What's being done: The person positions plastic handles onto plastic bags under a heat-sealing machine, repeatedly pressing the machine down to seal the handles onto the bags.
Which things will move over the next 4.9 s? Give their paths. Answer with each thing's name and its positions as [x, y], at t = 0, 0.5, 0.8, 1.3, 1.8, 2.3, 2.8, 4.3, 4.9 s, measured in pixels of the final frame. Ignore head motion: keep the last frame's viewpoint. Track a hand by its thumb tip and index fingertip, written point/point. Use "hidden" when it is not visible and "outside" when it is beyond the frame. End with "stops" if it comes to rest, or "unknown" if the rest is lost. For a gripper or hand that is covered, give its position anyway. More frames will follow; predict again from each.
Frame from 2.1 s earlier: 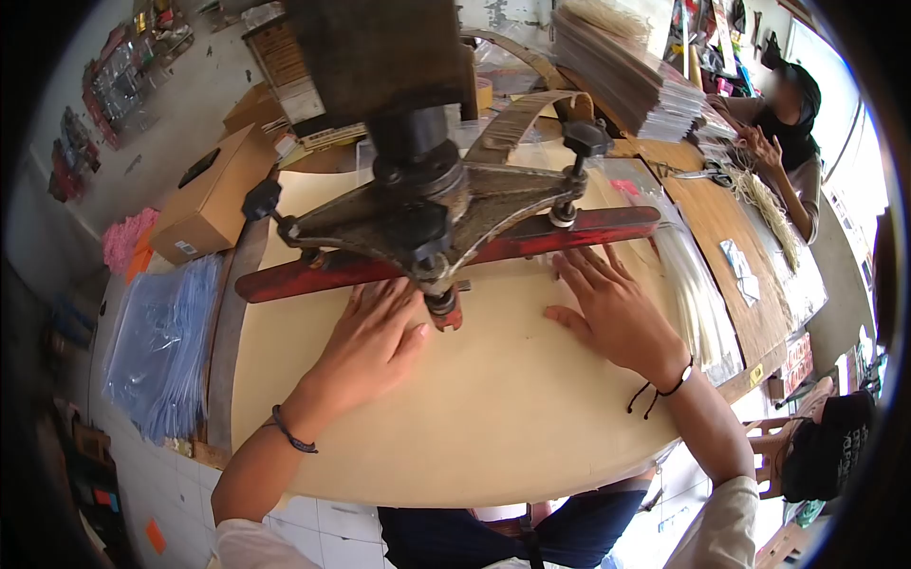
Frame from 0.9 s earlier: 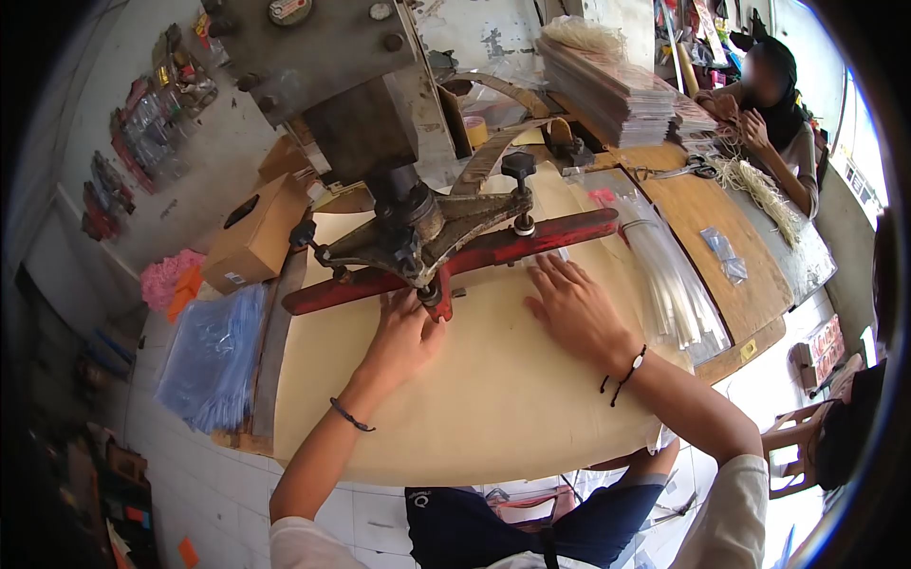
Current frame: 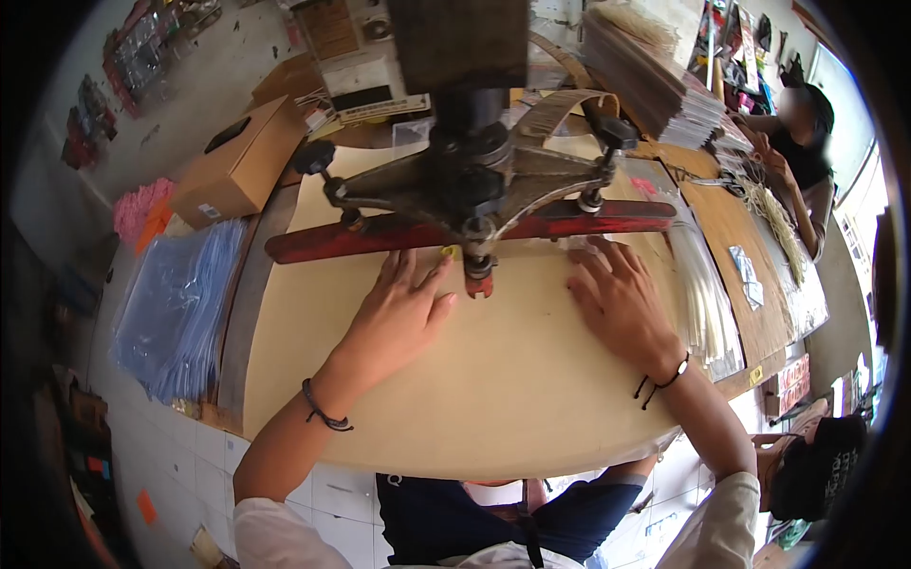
clear plastic bag: [510, 246] [455, 254] [455, 254] [456, 257] [518, 255] stops
left hand: [447, 299]/[447, 263] [428, 297]/[433, 260] [421, 301]/[427, 261] [421, 305]/[428, 263] [419, 306]/[425, 261] [456, 302]/[451, 262] [462, 304]/[447, 265] [467, 307]/[452, 257] [468, 310]/[454, 260]

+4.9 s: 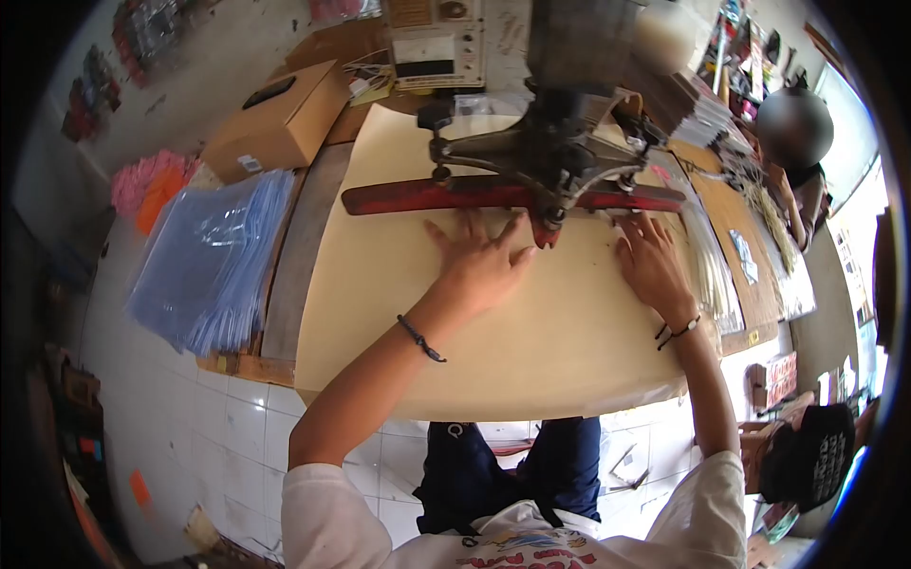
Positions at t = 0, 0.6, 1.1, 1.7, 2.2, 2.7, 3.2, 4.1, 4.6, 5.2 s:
clear plastic handle strip: hidden hidden hidden [725, 271] [764, 270] [747, 334] [581, 303] [561, 282] [557, 269] [544, 286]
clear plastic bag: [572, 216] [575, 220] [512, 210] stops
left hand: [528, 258]/[513, 217] [529, 255]/[515, 211] [494, 332]/[475, 275] [470, 358]/[466, 319] [471, 359]/[467, 319] [622, 410]/[613, 360] [536, 310]/[540, 303] [498, 289]/[518, 279] [493, 280]/[502, 271] [486, 258]/[500, 248]
right hand: [625, 242]/[621, 221] [625, 246]/[623, 220] [707, 314]/[707, 302] [732, 266]/[730, 266] [773, 269]/[770, 263] [768, 340]/[763, 321] [619, 295]/[607, 293] [607, 286]/[607, 281] [611, 270]/[608, 264] [598, 272]/[590, 265]

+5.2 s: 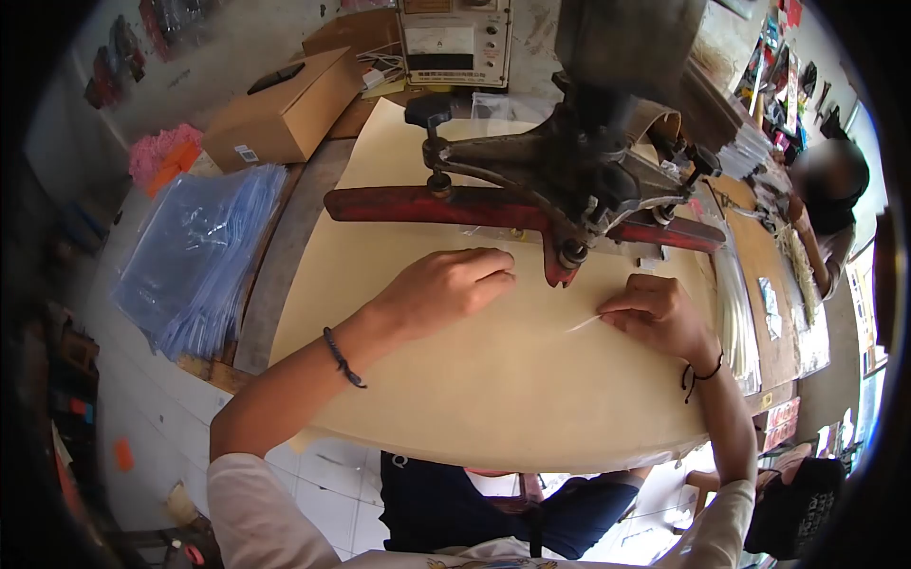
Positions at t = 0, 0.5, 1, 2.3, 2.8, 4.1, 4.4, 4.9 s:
clear plastic handle strip: [549, 331] [538, 331] [551, 326] [567, 298] [568, 306] [571, 297] [572, 292] [576, 280]
left hand: [485, 293]/[503, 283] [499, 284]/[516, 276] [504, 273]/[516, 265] [503, 271]/[515, 260] [509, 275]/[512, 241] [483, 281]/[514, 240] stops
right hand: [615, 320]/[607, 311] [610, 316]/[608, 310] [610, 315]/[603, 307] [634, 283]/[633, 276] [631, 283]/[627, 272] [629, 280]/[622, 272] [630, 278]/[627, 268] [632, 274]/[627, 265]

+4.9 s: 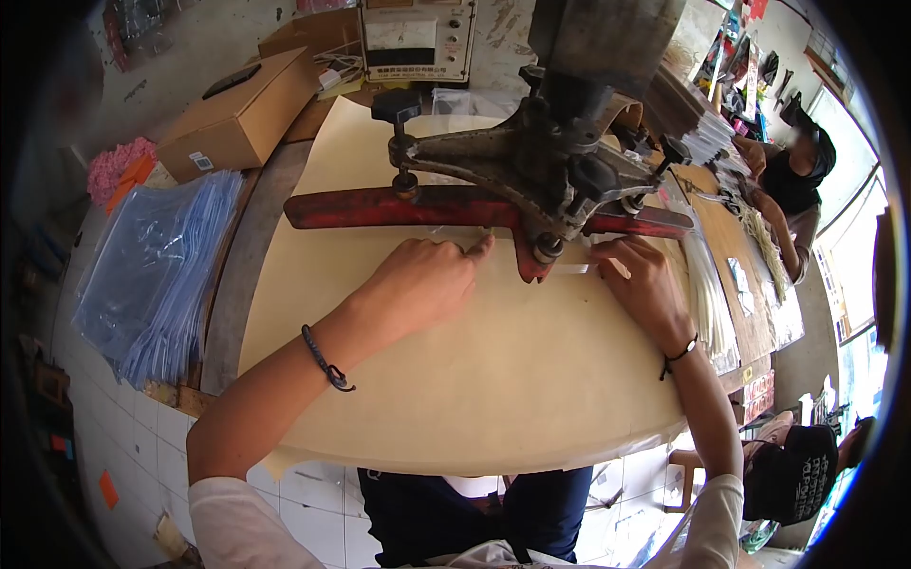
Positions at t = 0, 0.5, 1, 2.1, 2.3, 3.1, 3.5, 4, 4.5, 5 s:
left hand: [455, 280]/[480, 236] [452, 281]/[477, 240] [464, 301]/[493, 268] [475, 355]/[504, 329] stops
right hand: [605, 263]/[600, 254] [606, 266]/[602, 258] [612, 282]/[595, 280] [603, 321]/[604, 319] [602, 322]/[604, 320] [604, 320]/[605, 320] [608, 315]/[608, 314] [608, 310]/[607, 313] [613, 309]/[613, 314] [616, 307]/[613, 312]

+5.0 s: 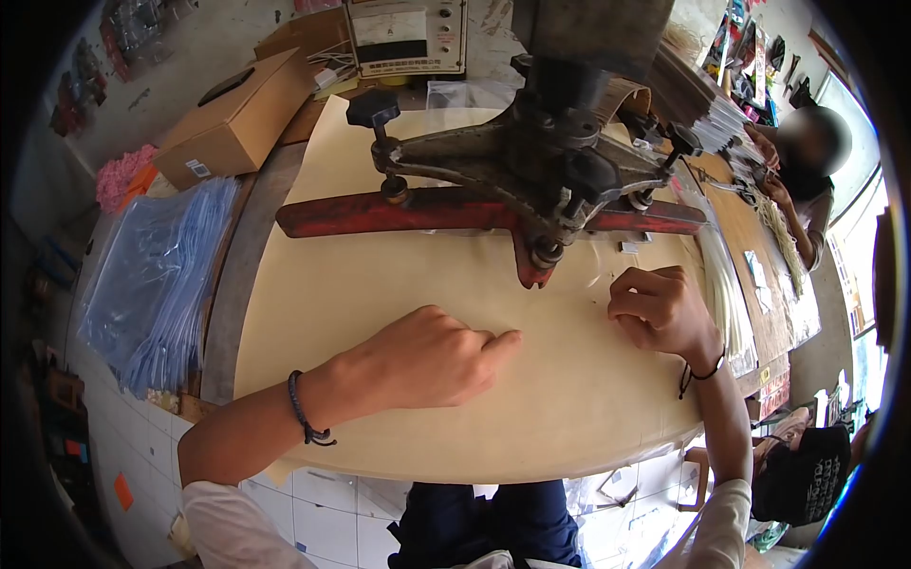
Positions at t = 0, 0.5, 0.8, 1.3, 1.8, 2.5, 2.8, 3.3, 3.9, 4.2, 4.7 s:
clear plastic handle strip: [564, 293] [564, 293] [564, 293] [564, 293] [564, 293] [543, 282] [541, 276] [542, 281] [539, 279] [535, 273] [508, 275]
clear plastic bag: [492, 236] [492, 236] [492, 236] [492, 236] [492, 236] [563, 230] [563, 228] [560, 227] [563, 227] [563, 224] [500, 222]
left hand: [479, 361]/[506, 337] [480, 363]/[490, 344] [477, 362]/[507, 335] [483, 358]/[509, 340] [484, 353]/[498, 343] [471, 286]/[489, 255] [477, 286]/[496, 226] [476, 275]/[484, 233] [460, 271]/[465, 225] [456, 267]/[460, 223] [448, 263]/[439, 216]
right hand: [627, 309]/[623, 315] [626, 308]/[623, 314] [628, 304]/[626, 312] [621, 304]/[620, 308] [612, 302]/[611, 299] [615, 273]/[603, 241] [605, 271]/[599, 226] [605, 272]/[600, 240] [604, 269]/[604, 246] [599, 269]/[595, 244] [563, 260]/[571, 232]

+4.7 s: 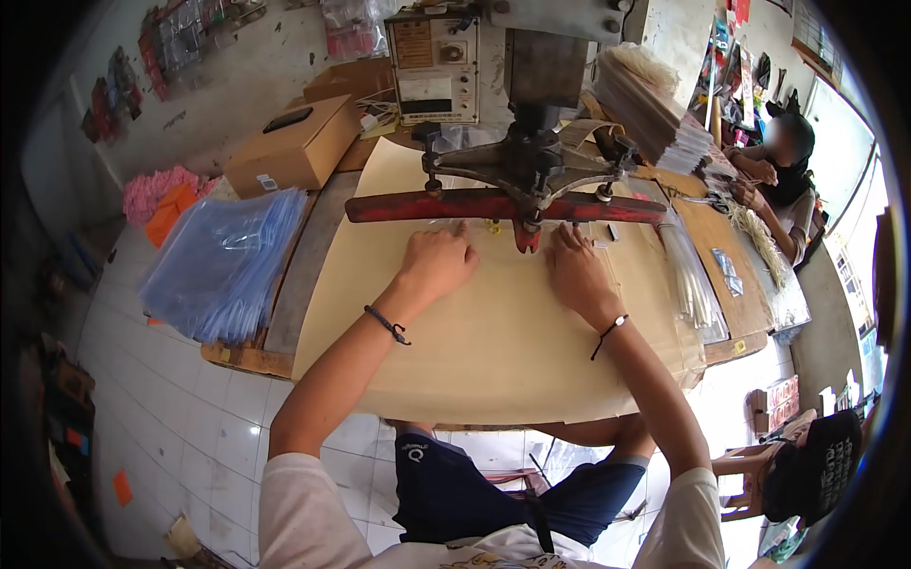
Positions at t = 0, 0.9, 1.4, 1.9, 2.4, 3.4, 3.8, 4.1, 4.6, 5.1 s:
clear plastic handle strip: [510, 260] [495, 262] [482, 259] [473, 260] [463, 263] [447, 263] [444, 265] [442, 267] [445, 259] [437, 257]
clear plastic bag: [504, 226] [494, 227] [481, 226] [470, 226] [463, 225] [451, 186] stops
left hand: [468, 251]/[462, 222] [460, 251]/[454, 221] [446, 251]/[445, 221] [433, 255]/[431, 227] [431, 255]/[423, 229] [404, 250]/[406, 218] [403, 250]/[400, 219] [399, 255]/[399, 223] stops
right hand: [549, 250]/[555, 233] [540, 253]/[545, 227] [532, 255]/[538, 230] [518, 259]/[528, 227] [507, 268]/[526, 233] [492, 265]/[501, 229] [490, 261]/[497, 229] [492, 262]/[498, 231] [484, 260]/[491, 231] [457, 255]/[486, 225]

